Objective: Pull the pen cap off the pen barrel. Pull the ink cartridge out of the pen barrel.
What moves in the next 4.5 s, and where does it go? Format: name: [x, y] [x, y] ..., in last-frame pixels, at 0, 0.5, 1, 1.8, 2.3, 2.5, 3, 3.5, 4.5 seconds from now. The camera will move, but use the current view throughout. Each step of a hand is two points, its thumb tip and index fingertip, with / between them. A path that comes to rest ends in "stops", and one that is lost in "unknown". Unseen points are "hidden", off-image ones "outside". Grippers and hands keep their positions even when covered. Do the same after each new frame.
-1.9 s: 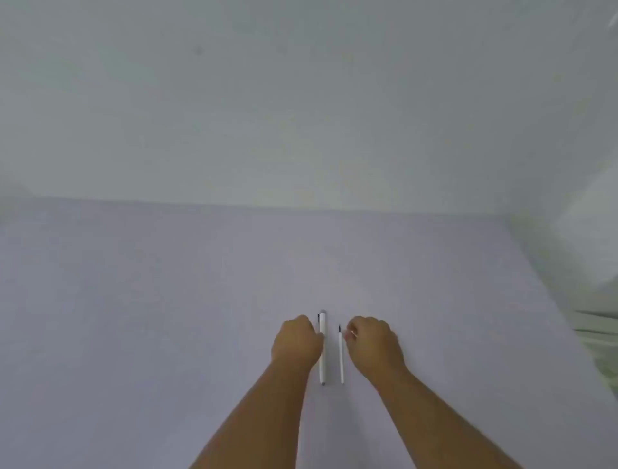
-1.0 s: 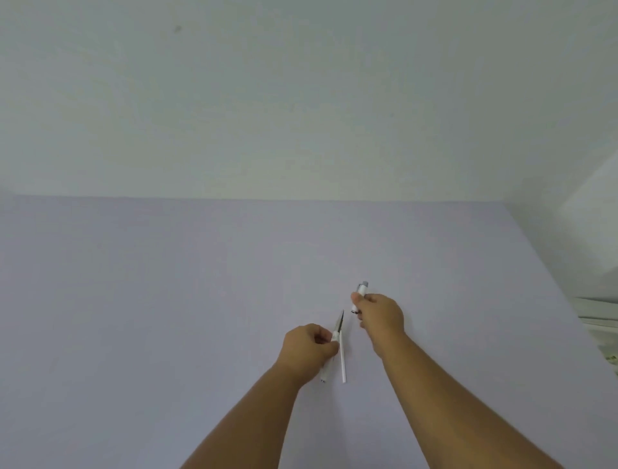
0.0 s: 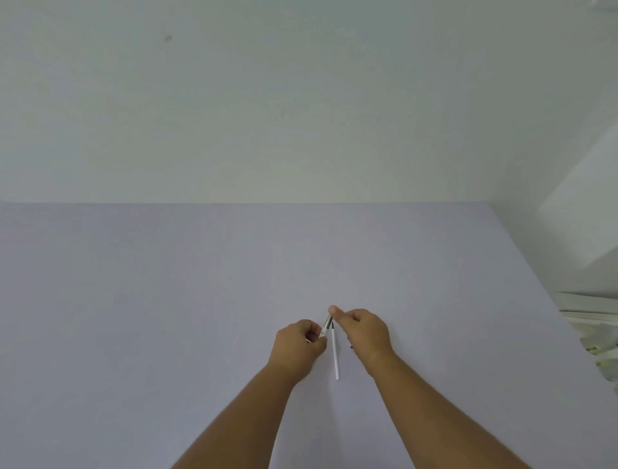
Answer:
white pen barrel: [320, 339] [326, 335] [333, 338] [337, 337] [337, 337] [337, 337] [335, 337] [337, 335] [327, 339]
silver pen tip section: [328, 322] [340, 320] [350, 321] [354, 320] [354, 320] [351, 323] [352, 318] [355, 319] [362, 332]
left hand: [322, 334]/[321, 334] [324, 331]/[330, 335] [333, 333]/[337, 336] [335, 331]/[338, 334] [334, 334]/[337, 336] [332, 334]/[337, 334] [331, 332]/[334, 335] [332, 332]/[335, 332] [326, 339]/[339, 332]
right hand: [332, 306]/[341, 325] [334, 310]/[336, 321] [346, 317]/[343, 318] [345, 315]/[347, 320] [348, 320]/[346, 314] [346, 316]/[347, 322] [347, 323]/[341, 310] [343, 320]/[342, 322] [370, 336]/[363, 331]

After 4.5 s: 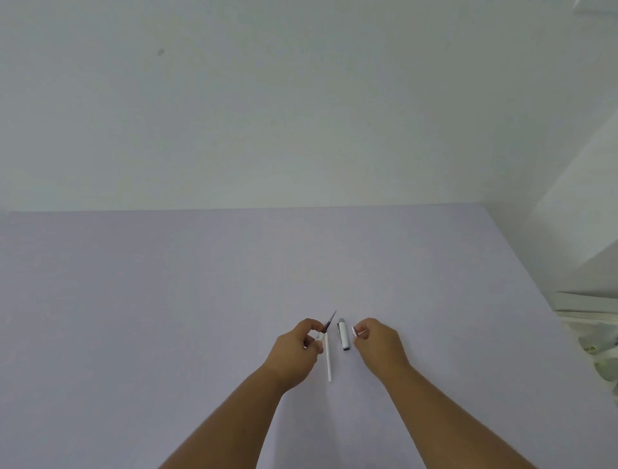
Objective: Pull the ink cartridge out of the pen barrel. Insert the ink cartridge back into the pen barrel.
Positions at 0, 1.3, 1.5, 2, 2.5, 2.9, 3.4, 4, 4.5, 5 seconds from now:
white pen barrel: [318, 339] [326, 344] [325, 348] [321, 354] [309, 351] [297, 357] [304, 355] [316, 351] stops
white ink cartridge: [328, 355] [328, 355] [328, 355] [328, 355] [328, 355] [323, 349] [327, 327] [332, 333] [322, 333] [324, 334]
clear cartridge with dark ink: [327, 325] [363, 317] [376, 349] [372, 360] [373, 364] stops
silver pen tip section: [355, 333] [356, 341] [356, 341] [356, 341] [356, 341] [356, 341] [356, 341] [356, 341] [356, 341] [360, 315]
left hand: [317, 340]/[330, 332] [331, 345]/[340, 338] [325, 350]/[334, 341] [321, 354]/[325, 348] [308, 353]/[313, 346] [298, 360]/[299, 354] [305, 357]/[307, 352] [316, 355]/[318, 350] [317, 348]/[325, 335] [317, 353]/[325, 340]
right hand: [363, 336]/[356, 331] [372, 312]/[365, 313] [382, 335]/[377, 347] [375, 342]/[371, 349] [364, 335]/[363, 343] [331, 351]/[332, 351] [327, 330]/[325, 331] [344, 316]/[342, 322] [370, 320]/[366, 323] [359, 316]/[356, 314]

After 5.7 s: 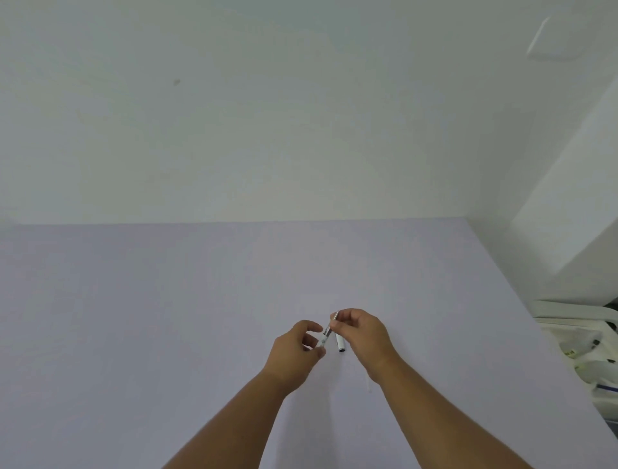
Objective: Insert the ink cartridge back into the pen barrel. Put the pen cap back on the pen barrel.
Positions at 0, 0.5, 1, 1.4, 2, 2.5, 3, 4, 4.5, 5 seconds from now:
white pen barrel: [320, 344] [323, 342] [325, 337] [327, 336] [333, 332] [337, 332] [336, 333] [329, 331] [307, 358] [312, 360]
white pen cap: [340, 341] [340, 341] [340, 341] [340, 341] [340, 341] [340, 341] [340, 341] [340, 341] [338, 330] [334, 302]
silver pen tip section: [333, 322] [337, 326] [342, 320] [342, 321] [349, 316] [350, 318] [351, 318] [337, 321] [310, 322] [320, 326]
left hand: [322, 348]/[325, 334] [325, 343]/[324, 341] [326, 338]/[326, 335] [327, 337]/[327, 332] [334, 333]/[335, 329] [336, 334]/[337, 329] [336, 335]/[336, 329] [329, 334]/[328, 329] [312, 352]/[313, 342] [317, 353]/[318, 344]
right hand: [333, 320]/[329, 316] [329, 319]/[341, 330] [330, 311]/[331, 318] [330, 312]/[339, 324] [340, 310]/[339, 317] [341, 304]/[349, 321] [341, 308]/[352, 323] [339, 302]/[339, 313] [338, 325]/[344, 327] [333, 294]/[329, 298]

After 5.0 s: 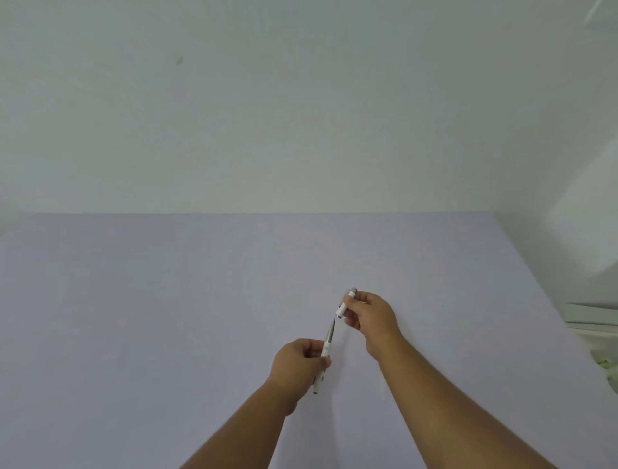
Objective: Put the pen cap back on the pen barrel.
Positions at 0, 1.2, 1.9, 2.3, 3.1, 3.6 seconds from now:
white pen barrel: [322, 367] [328, 377] stops
white pen cap: [346, 304] [342, 331] [330, 339] stops
clear cartridge with dark ink: [380, 378] [380, 378] [362, 360] [353, 355] stops
left hand: [327, 359]/[329, 350] [335, 367]/[337, 359] [336, 366]/[329, 360] stops
right hand: [346, 296]/[341, 300] [338, 326]/[338, 328] [368, 359]/[368, 361] [355, 354]/[358, 358] stops

